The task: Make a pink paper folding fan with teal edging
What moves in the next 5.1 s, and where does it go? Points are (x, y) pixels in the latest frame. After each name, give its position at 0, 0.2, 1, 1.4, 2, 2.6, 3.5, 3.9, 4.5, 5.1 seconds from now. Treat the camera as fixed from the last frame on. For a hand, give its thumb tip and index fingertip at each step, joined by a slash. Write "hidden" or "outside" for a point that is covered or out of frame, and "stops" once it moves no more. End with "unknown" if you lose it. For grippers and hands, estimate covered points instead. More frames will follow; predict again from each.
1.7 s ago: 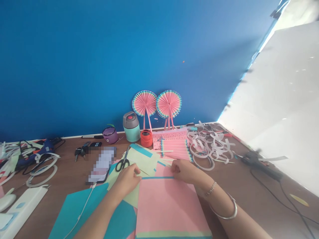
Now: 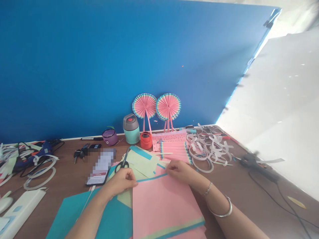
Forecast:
pink paper sheet with teal edging: (163, 204) (160, 214) (157, 215) (160, 208) (159, 208) (153, 210) stops
short teal paper strip: (161, 167) (161, 166) (163, 164) (161, 165) (165, 164) (164, 166) (164, 170) (164, 167) (164, 175) (162, 178)
left hand: (137, 183)/(133, 182) (137, 185)/(132, 184) (134, 186)/(134, 183) (136, 186)/(134, 189) (164, 211)/(172, 199) (163, 207)/(164, 208) (163, 204)/(165, 208) (162, 203)/(167, 202) stops
right hand: (170, 171)/(169, 175) (168, 167)/(165, 170) (172, 167)/(171, 167) (168, 165)/(168, 168) (172, 167)/(171, 167) (170, 167)/(170, 168) (172, 171)/(170, 170) (172, 167)/(170, 169) (171, 174)/(170, 178) (167, 175)/(169, 177)

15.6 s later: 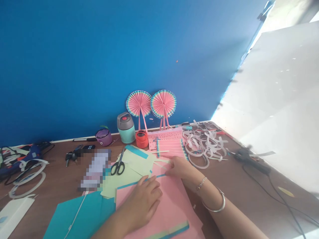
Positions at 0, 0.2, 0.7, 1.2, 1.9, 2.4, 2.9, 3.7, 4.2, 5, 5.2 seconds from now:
pink paper sheet with teal edging: (149, 208) (149, 208) (149, 208) (149, 206) (149, 203) (148, 202) (152, 210) (153, 210) (155, 212) (149, 211) (149, 211)
short teal paper strip: (161, 175) (161, 175) (161, 175) (162, 173) (160, 170) (159, 168) (166, 177) (167, 178) (170, 181) hidden hidden
long pale green paper strip: (161, 163) (161, 163) (161, 163) (161, 163) (161, 163) (161, 163) (161, 163) (161, 163) (158, 169) (143, 179) (141, 179)
left hand: (158, 200)/(162, 200) (158, 200)/(162, 199) (158, 200)/(163, 200) (155, 193)/(161, 188) (144, 177)/(144, 181) (143, 176)/(144, 181) (150, 182)/(151, 187) (150, 184)/(151, 190) (147, 181)/(150, 166) (129, 179)/(129, 183) (127, 179)/(122, 182)
right hand: (169, 174)/(170, 171) (172, 171)/(178, 172) (173, 175)/(172, 176) (170, 170)/(173, 174) (169, 167)/(170, 170) (171, 156)/(171, 161) (175, 152)/(171, 143) (172, 165)/(171, 165) (165, 172)/(163, 173) (158, 178)/(154, 181) (158, 179)/(154, 180)

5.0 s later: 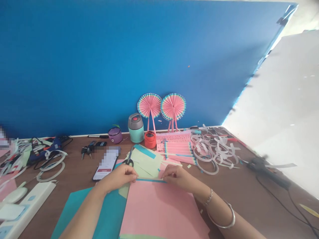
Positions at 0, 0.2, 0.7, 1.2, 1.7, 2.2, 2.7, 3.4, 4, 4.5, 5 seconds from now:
long pale green paper strip: (150, 178) (148, 178) (148, 182) (147, 182) (148, 182) (148, 182) (148, 182) (151, 183) (150, 182) (143, 183) (138, 182)
left hand: (138, 177)/(137, 181) (136, 176)/(131, 178) (132, 181)/(129, 183) (129, 182)/(128, 184) (129, 181)/(129, 184) (129, 181)/(129, 184) (129, 180)/(129, 179) (130, 180)/(129, 180) (133, 167)/(134, 169) (159, 204)/(169, 194) (156, 197)/(167, 194)
right hand: (165, 179)/(161, 181) (165, 180)/(161, 181) (168, 183)/(162, 183) (169, 183)/(162, 181) (169, 184)/(162, 180) (170, 184)/(162, 180) (171, 185)/(163, 181) (175, 184)/(177, 179) (174, 170)/(173, 172) (176, 170)/(175, 174) (173, 167)/(173, 169)

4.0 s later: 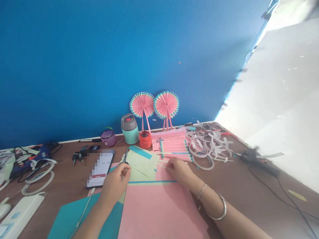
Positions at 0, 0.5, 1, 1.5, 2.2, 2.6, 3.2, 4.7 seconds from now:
pink paper sheet with teal edging: (155, 211) (154, 211) (150, 210) stops
short teal paper strip: (170, 181) (170, 181) (167, 180) (166, 178) (165, 176) (164, 176) (162, 176) hidden
long pale green paper strip: (147, 184) (140, 185) (135, 184) (134, 185) (133, 186) (132, 186) (126, 194) (126, 195)
short pale green paper strip: (163, 161) (163, 161) (163, 161) (162, 160) (165, 164) (163, 163) (164, 166) (161, 176)
left hand: (128, 170)/(130, 171) (157, 206)/(167, 194) (154, 198)/(165, 194) (152, 198)/(164, 192) (152, 196)/(162, 191) stops
right hand: (170, 169)/(170, 170) (173, 169)/(172, 172) (169, 166)/(169, 168) (170, 162)/(165, 159) (178, 163)/(177, 166) (170, 162)/(169, 165) (171, 166)/(171, 169) (168, 176)/(167, 179)

